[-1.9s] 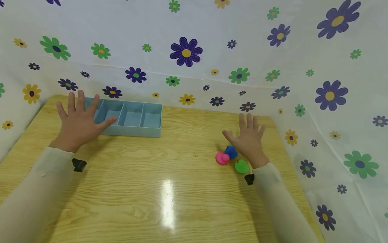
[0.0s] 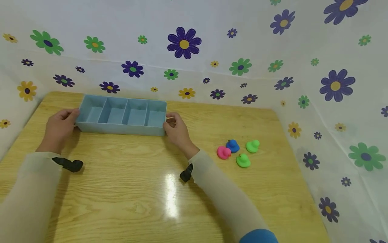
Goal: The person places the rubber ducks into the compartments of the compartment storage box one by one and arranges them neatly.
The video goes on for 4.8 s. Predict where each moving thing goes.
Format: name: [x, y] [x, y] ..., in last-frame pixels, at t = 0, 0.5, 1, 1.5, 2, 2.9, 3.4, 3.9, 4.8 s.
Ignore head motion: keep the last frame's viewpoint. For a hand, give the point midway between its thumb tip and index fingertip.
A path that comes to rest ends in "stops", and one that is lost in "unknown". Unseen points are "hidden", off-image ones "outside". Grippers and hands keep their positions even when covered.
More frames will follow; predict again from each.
light blue compartment storage box: [122, 115] [142, 129] [157, 142] [160, 144] stops
left hand: [86, 110] [103, 124] [117, 138] [121, 132] [124, 126] stops
right hand: [167, 120] [186, 134] [203, 148] [214, 148] [242, 138] [256, 141] [255, 143] [252, 141] [250, 142]

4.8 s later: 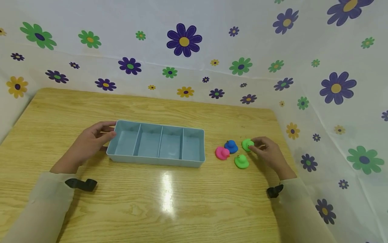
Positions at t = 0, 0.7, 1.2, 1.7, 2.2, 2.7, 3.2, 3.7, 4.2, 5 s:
green rubber duck: [248, 144] [249, 142] [239, 129] [217, 123] [180, 120] [154, 124] [134, 131] [127, 136] [127, 141] [125, 143]
right hand: [249, 143] [250, 139] [239, 130] [219, 125] [183, 122] [156, 126] [137, 131] [128, 136] [126, 140] [126, 142]

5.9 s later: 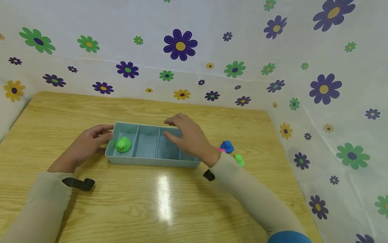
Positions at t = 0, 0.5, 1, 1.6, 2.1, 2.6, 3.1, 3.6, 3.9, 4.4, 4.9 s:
blue rubber duck: [227, 146] [227, 146] [226, 146] [227, 144] [227, 143] [226, 142] [226, 142] [226, 142] [224, 141] [189, 127] [152, 135]
right hand: [166, 129] [224, 138] [226, 145] [226, 143] [227, 141] [228, 140] [228, 140] [228, 140] [226, 138] [193, 127] [155, 136]

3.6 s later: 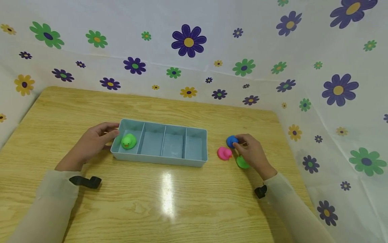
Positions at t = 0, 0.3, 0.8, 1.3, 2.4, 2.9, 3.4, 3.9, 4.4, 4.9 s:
blue rubber duck: [232, 142] [231, 140] [196, 126] [158, 133] [152, 143] stops
right hand: [234, 140] [232, 138] [199, 126] [161, 134] [153, 141] [153, 142] [164, 138] [213, 137] [226, 151] [227, 153]

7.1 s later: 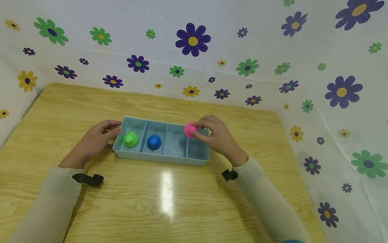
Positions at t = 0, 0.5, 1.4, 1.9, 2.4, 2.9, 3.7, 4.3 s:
pink rubber duck: [191, 130] [177, 141] [176, 145] stops
right hand: [193, 131] [178, 140] [176, 144] [177, 144] [178, 142] [206, 137] [245, 156] [243, 154]

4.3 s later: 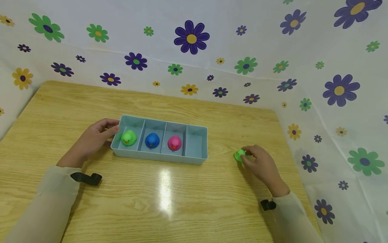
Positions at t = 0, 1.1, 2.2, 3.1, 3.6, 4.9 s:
green rubber duck: [240, 155] [234, 151] [218, 136] [197, 140] [195, 143] [196, 146]
right hand: [241, 152] [235, 149] [218, 136] [198, 140] [195, 143] [196, 145]

